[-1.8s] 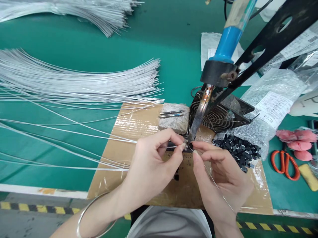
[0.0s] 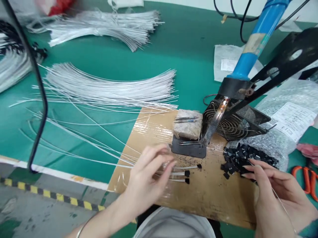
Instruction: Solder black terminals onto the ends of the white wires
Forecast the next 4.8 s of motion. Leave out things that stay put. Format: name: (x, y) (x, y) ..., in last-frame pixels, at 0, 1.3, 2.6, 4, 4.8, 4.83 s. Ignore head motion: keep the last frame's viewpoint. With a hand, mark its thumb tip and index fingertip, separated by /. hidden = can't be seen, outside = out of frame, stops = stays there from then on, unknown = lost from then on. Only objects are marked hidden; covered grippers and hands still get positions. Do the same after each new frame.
thin silver solder wire: (274, 194) (277, 200) (226, 196) (228, 176) (225, 192) (225, 192)
pair of white wires: hidden (83, 114) (115, 123) (117, 142) (120, 141) (120, 140)
left hand: (167, 157)/(173, 158) (158, 120)/(157, 124) (174, 151)/(185, 149) (189, 162)/(191, 172) (193, 161)/(193, 170) (193, 161)/(194, 170)
right hand: (260, 163)/(263, 176) (261, 167)/(264, 177) (199, 167)/(199, 181) (238, 165)/(207, 164) (203, 166)/(197, 163) (202, 166)/(197, 162)

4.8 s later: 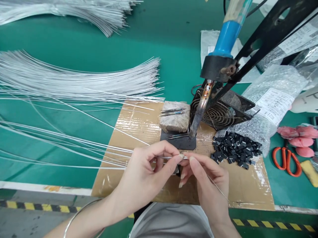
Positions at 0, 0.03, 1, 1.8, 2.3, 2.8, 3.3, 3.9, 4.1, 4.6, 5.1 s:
thin silver solder wire: (213, 182) (213, 182) (212, 180) (210, 176) (217, 176) (214, 176) (212, 176) (212, 176) (212, 175) (216, 174) (217, 176)

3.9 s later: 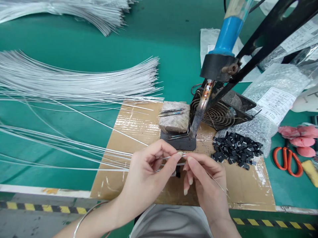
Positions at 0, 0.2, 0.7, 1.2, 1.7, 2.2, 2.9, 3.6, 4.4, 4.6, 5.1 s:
thin silver solder wire: (213, 178) (213, 178) (216, 177) (217, 178) (230, 174) (238, 193) (230, 179) (224, 179) (218, 179) (219, 177) (221, 173)
pair of white wires: (89, 145) (90, 144) (91, 143) (92, 144) (100, 148) (101, 147) (102, 149) (103, 147) (105, 142) (107, 140) (109, 137)
small black terminal: hidden hidden hidden hidden hidden (213, 157) (197, 159) (189, 159) (186, 148) (188, 145) (188, 142)
left hand: (178, 154)/(177, 163) (177, 155)/(178, 163) (177, 156)/(178, 165) (177, 155)/(178, 164) (177, 152)/(178, 157) (178, 154)/(181, 159) (177, 156)/(180, 162) (182, 158)/(185, 166) (183, 146)/(183, 154) (184, 143)/(184, 149) (183, 140)/(185, 145)
right hand: (189, 159)/(184, 157) (187, 159)/(184, 159) (189, 158)/(186, 162) (190, 159)/(186, 159) (238, 158)/(208, 158) (218, 163)/(216, 164) (199, 154)/(198, 154) (192, 154)/(192, 154) (204, 155)/(205, 168) (199, 155)/(204, 166) (201, 151)/(207, 162)

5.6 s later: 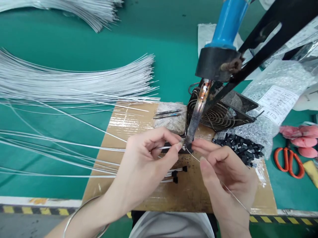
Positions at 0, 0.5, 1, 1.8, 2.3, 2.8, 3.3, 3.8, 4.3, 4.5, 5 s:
thin silver solder wire: (221, 182) (221, 182) (221, 182) (221, 183) (221, 183) (220, 184) (218, 188) (215, 190) stops
pair of white wires: (92, 147) (88, 147) (87, 147) (86, 148) (86, 148) (83, 148) (86, 148) (84, 149) (81, 149) (80, 148) (78, 149)
right hand: (198, 159)/(205, 172) (197, 157)/(204, 171) (198, 156)/(204, 170) (198, 155)/(204, 170) (197, 155)/(203, 170) (197, 154)/(202, 169) (197, 158)/(201, 172) (196, 158)/(198, 170) stops

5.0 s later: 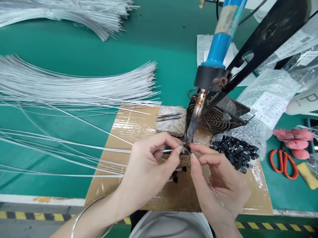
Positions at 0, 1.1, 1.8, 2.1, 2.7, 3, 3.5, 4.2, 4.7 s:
thin silver solder wire: (210, 186) (210, 187) (246, 186) (248, 188) (244, 184) (243, 183) (246, 187) (214, 196) (211, 198)
pair of white wires: (92, 146) (90, 147) (81, 164) (81, 164) (81, 164) (81, 164) (81, 164) hidden hidden
small black terminal: (184, 150) (184, 151) (175, 175) (175, 175) (175, 175) (175, 175) (175, 175) hidden hidden
pair of white wires: hidden hidden hidden hidden (46, 116) (53, 125) (60, 138) (79, 152) (79, 148)
left hand: (179, 148)/(181, 155) (178, 148)/(181, 155) (161, 180)/(171, 181) (142, 156)/(149, 155) (125, 118)/(130, 117) (132, 140)/(137, 141) (140, 155)/(149, 155) (152, 186)/(167, 179) (160, 164)/(168, 169)
right hand: (194, 157)/(195, 167) (193, 157)/(194, 167) (225, 157)/(229, 167) (228, 159)/(231, 167) (223, 156)/(226, 165) (223, 156)/(227, 165) (225, 158)/(230, 168) (186, 171)/(183, 191) (186, 174)/(189, 192)

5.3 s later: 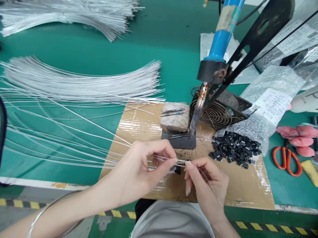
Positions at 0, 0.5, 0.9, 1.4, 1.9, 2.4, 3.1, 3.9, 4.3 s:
thin silver solder wire: (211, 185) (208, 183) (228, 176) (217, 180) (215, 175) (219, 176) (215, 175) (214, 175) (217, 171)
pair of white wires: (92, 131) (95, 132) (101, 136) (104, 136) (103, 136) (103, 136) (102, 139) (103, 143) (103, 139)
left hand: (174, 157)/(174, 169) (179, 160)/(182, 170) (184, 157)/(183, 167) (185, 156)/(184, 165) (184, 156)/(181, 167) (183, 156)/(181, 167) (180, 154)/(181, 163) (180, 154)/(183, 164) (180, 156)/(182, 168)
right hand: (185, 160)/(188, 176) (186, 159)/(188, 175) (226, 155)/(200, 161) (193, 158)/(188, 157) (191, 159)/(188, 161) (191, 157)/(187, 162) (192, 155)/(187, 157) (190, 158)/(186, 159) (190, 158)/(189, 164)

